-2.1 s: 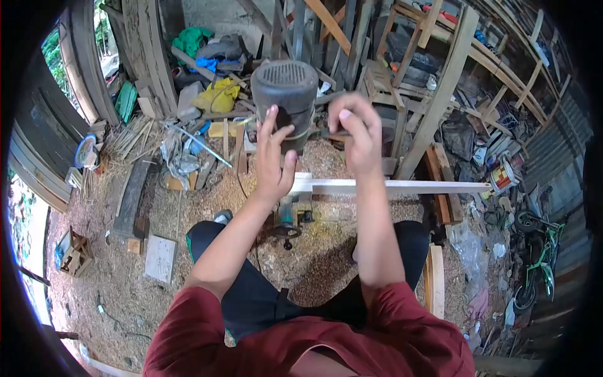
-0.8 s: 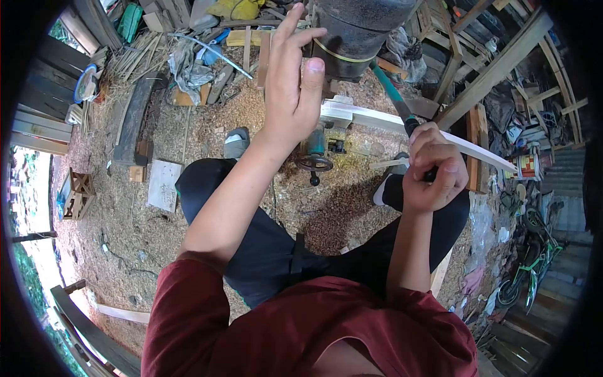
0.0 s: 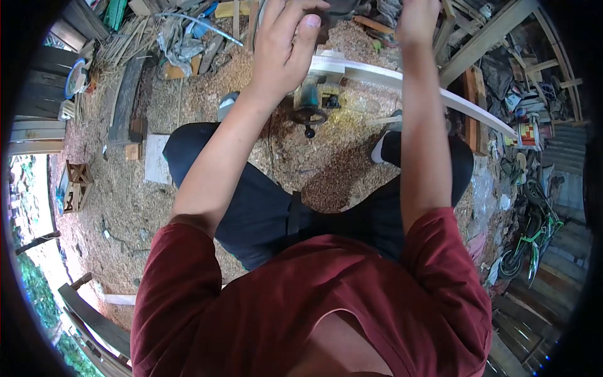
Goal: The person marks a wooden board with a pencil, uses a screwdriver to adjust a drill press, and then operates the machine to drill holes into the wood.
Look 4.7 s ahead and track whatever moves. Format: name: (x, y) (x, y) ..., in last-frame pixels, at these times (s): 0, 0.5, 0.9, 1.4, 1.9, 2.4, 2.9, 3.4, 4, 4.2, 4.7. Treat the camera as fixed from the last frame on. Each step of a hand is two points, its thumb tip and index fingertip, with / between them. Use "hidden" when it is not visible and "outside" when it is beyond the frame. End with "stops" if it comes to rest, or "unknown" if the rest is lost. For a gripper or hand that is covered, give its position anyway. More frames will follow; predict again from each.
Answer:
black pencil: hidden (280, 184) (280, 184) (280, 184) (275, 178) (272, 178) (308, 150) (325, 60) (298, 33) stops
left hand: (318, 15)/(321, 1) (252, 77)/(265, 70) (208, 82)/(234, 72) (180, 95)/(214, 72) (185, 98)/(217, 86) (212, 83)/(240, 82) (269, 76)/(272, 77) (278, 95)/(282, 89) (282, 71)/(288, 57) (287, 68)/(290, 56) (287, 66)/(292, 60)
right hand: outside (314, 162)/(318, 162) (305, 167)/(308, 155) (279, 152)/(276, 135) (281, 186)/(286, 182) (277, 187)/(285, 184) (318, 140)/(314, 137) (337, 66)/(337, 62) (319, 57)/(322, 58) (319, 57)/(321, 58) (317, 60)/(319, 62)

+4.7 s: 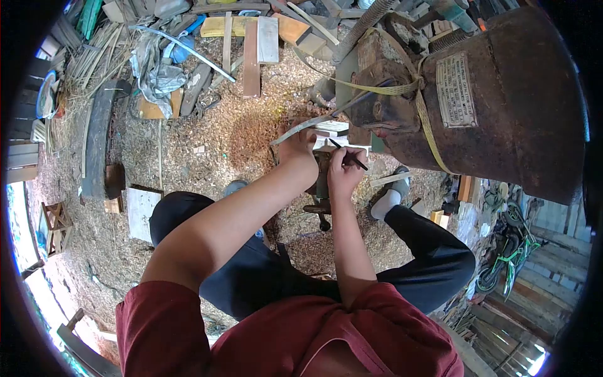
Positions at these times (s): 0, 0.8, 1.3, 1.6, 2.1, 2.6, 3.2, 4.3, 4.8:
black pencil: (349, 155) (346, 155) (347, 156) (345, 155) (362, 160) (361, 159) (359, 158) (342, 155) (354, 159)
left hand: (305, 151)/(309, 137) (299, 160)/(311, 137) (296, 160)/(310, 138) stops
right hand: (343, 148)/(345, 152) (338, 148)/(340, 150) (338, 147)/(342, 154) (337, 148)/(339, 152) (355, 151)/(357, 153) (355, 150)/(356, 154) (351, 147)/(352, 148) (338, 145)/(340, 148) (348, 147)/(347, 150)

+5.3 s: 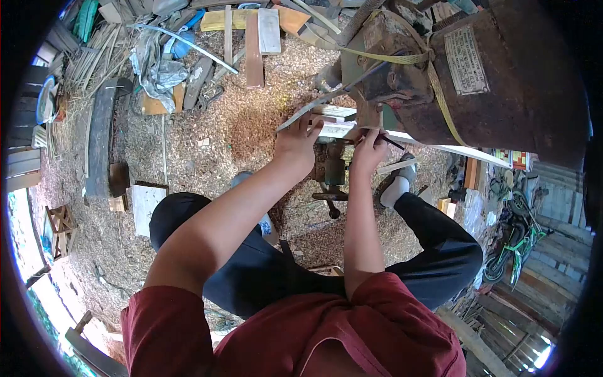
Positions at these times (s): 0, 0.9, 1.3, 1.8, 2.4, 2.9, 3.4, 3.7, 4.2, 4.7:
black pencil: (386, 139) (376, 138) (366, 137) (359, 139) (352, 141) stops
right hand: (372, 128)/(367, 134) (362, 129)/(359, 133) (355, 129)/(356, 131) (346, 130)/(348, 132) (341, 130)/(345, 134) stops

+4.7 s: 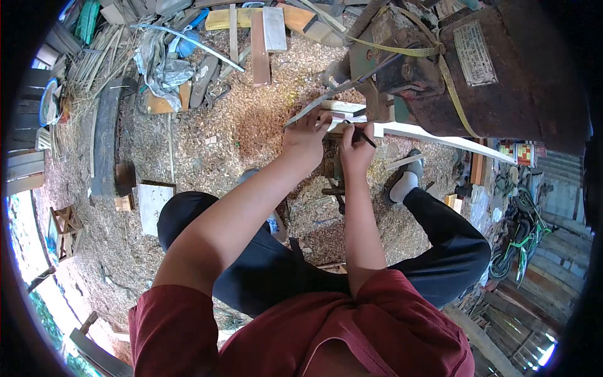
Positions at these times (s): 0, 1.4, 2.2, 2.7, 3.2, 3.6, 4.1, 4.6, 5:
black pencil: (362, 135) (374, 137) (377, 138) (360, 135) (359, 135) (361, 135) (378, 137) (372, 131) (365, 128)
right hand: (349, 124)/(353, 128) (364, 127)/(365, 129) (366, 127)/(368, 129) (350, 125)/(355, 129) (348, 126)/(353, 130) (350, 125)/(354, 129) (371, 128)/(373, 127) (357, 122)/(361, 123) (354, 122)/(358, 122)

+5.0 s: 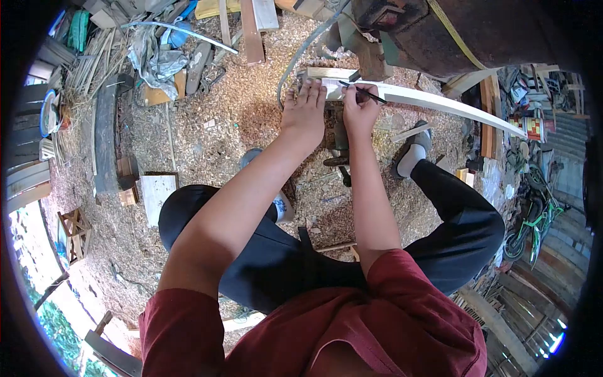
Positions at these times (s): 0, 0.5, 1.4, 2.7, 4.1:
black pencil: (364, 92) (363, 92) (362, 93) (379, 79) (374, 79)
right hand: (351, 86)/(355, 87) (349, 85)/(353, 88) (347, 86)/(351, 89) (364, 82)/(363, 79) (359, 82)/(353, 82)

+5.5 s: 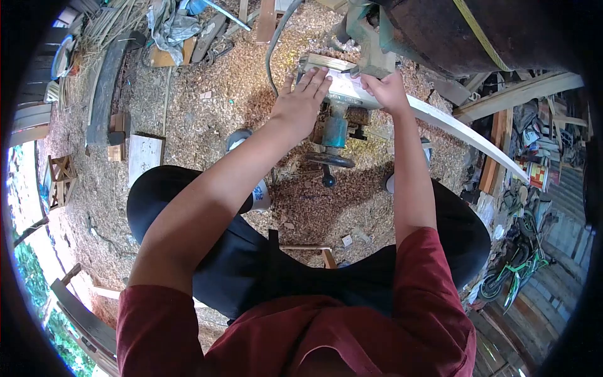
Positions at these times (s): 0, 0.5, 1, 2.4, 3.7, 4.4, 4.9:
right hand: (362, 79)/(360, 82) (364, 79)/(361, 80) (362, 77)/(360, 80) (368, 79)/(368, 77) (371, 79)/(372, 85) (360, 77)/(369, 87) (361, 78)/(362, 73)

